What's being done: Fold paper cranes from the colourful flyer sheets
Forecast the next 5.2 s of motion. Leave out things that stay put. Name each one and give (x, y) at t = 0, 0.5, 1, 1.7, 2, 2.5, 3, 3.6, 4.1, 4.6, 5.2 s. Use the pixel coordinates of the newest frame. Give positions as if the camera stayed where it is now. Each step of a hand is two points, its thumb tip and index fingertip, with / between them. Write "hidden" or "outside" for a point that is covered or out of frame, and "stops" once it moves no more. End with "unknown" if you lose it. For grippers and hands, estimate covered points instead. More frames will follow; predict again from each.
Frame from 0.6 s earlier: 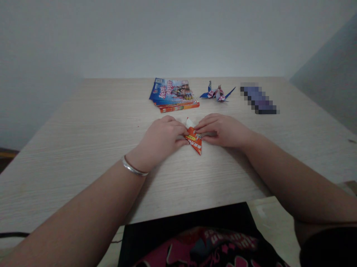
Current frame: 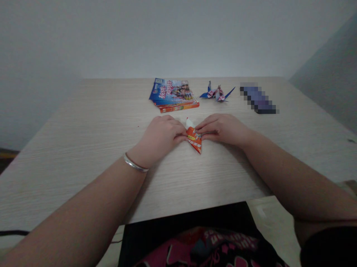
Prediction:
orange and white folded flyer paper: (194, 136) (193, 136) (192, 134) (192, 132) (192, 131) (193, 129) (194, 128) (194, 132) (191, 130) stops
left hand: (188, 139)/(185, 138) (185, 133)/(184, 133) (186, 134)/(184, 132) (191, 136)/(190, 132) (192, 139)/(193, 130) (193, 147)/(192, 127) (192, 146)/(195, 132) (194, 141)/(194, 124) (185, 133)/(190, 127) (185, 136)/(186, 135) (184, 135)/(182, 137)
right hand: (200, 137)/(195, 136) (199, 134)/(196, 137) (197, 132)/(193, 129) (193, 129)/(196, 128) (196, 126)/(197, 126) (195, 125)/(197, 123) (197, 128)/(202, 117) (201, 128)/(197, 124) (198, 133)/(192, 132) (193, 134)/(194, 135) (195, 133)/(193, 135)

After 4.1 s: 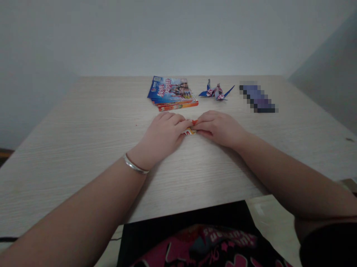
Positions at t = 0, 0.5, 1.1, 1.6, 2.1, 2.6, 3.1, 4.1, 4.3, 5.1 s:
left hand: (185, 132)/(190, 126) (185, 134)/(185, 134) (184, 134)/(181, 136) (185, 135)/(184, 136) (187, 134)/(183, 137) (185, 131)/(182, 133) (184, 129)/(181, 132) (186, 141)/(189, 134) (185, 140)/(186, 137) (181, 139)/(178, 142)
right hand: (198, 132)/(192, 131) (193, 133)/(194, 134) (196, 132)/(193, 134) (192, 135)/(192, 136) (193, 134)/(195, 136) (192, 128)/(198, 131) (191, 128)/(198, 132) (194, 127)/(198, 127) (196, 128)/(200, 127) (199, 131)/(200, 124)

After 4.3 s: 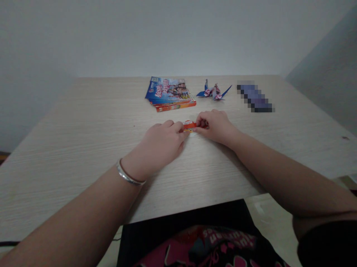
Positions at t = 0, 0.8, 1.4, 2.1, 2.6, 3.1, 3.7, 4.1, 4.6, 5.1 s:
orange and white folded flyer paper: (189, 127) (189, 128) (184, 136) (186, 134) stops
left hand: (184, 141)/(185, 138) (180, 140)/(176, 143) (181, 135)/(181, 131) (182, 137)/(184, 136) (183, 140)/(183, 141) (183, 139)/(181, 142) (182, 134)/(180, 138) (182, 134)/(180, 139) (181, 132)/(179, 138) (181, 133)/(181, 129)
right hand: (194, 128)/(198, 127) (197, 131)/(198, 124) (193, 135)/(188, 133) (188, 139)/(188, 139) (190, 137)/(190, 138) (190, 135)/(189, 138) (189, 133)/(196, 135) (189, 134)/(197, 136) (190, 131)/(196, 135) (191, 131)/(198, 133)

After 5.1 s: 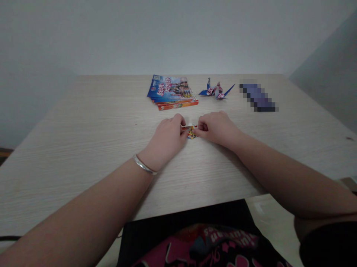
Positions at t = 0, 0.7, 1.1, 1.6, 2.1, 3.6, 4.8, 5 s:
left hand: (184, 132)/(184, 128) (182, 133)/(181, 122) (183, 132)/(190, 125) (185, 134)/(189, 129) (188, 135)/(185, 132) (186, 138)/(187, 138) (187, 132)/(184, 136) (186, 132)/(183, 136)
right hand: (194, 130)/(201, 132) (196, 133)/(206, 131) (199, 132)/(208, 130) (195, 135)/(195, 126) (197, 135)/(195, 123) (197, 136)/(199, 136) (194, 133)/(193, 133) (193, 133)/(193, 133)

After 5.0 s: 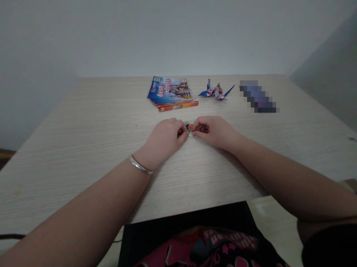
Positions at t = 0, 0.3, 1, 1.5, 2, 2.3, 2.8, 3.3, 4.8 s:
left hand: (186, 132)/(182, 136) (185, 132)/(182, 134) (185, 131)/(183, 132) (186, 134)/(184, 136) (187, 136)/(185, 140) (187, 134)/(182, 138) (185, 132)/(181, 136) (185, 131)/(180, 133) (180, 135)/(180, 126)
right hand: (193, 134)/(193, 134) (193, 133)/(193, 135) (193, 133)/(194, 133) (193, 132)/(199, 136) (195, 136)/(198, 138) (193, 132)/(197, 137) (192, 131)/(199, 136) (192, 131)/(199, 135) (201, 134)/(203, 131)

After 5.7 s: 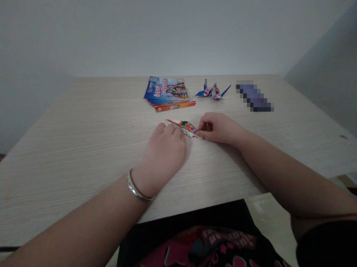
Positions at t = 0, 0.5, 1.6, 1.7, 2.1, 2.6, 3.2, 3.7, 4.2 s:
orange and white folded flyer paper: (187, 129) (188, 131) (184, 136) (185, 136) (184, 134) (185, 133) (185, 133) (185, 136) (185, 136)
left hand: (182, 141)/(182, 139) (178, 139)/(183, 134) (178, 136)/(182, 137) (180, 138)/(181, 138) (179, 137)/(180, 138) (178, 139)/(179, 140) (181, 136)/(178, 139) (181, 139)/(177, 145) (180, 137)/(176, 143)
right hand: (198, 134)/(199, 133) (199, 129)/(189, 129) (190, 138)/(187, 138) (189, 138)/(187, 139) (188, 139)/(190, 137) (190, 135)/(187, 137) (189, 135)/(188, 137) stops

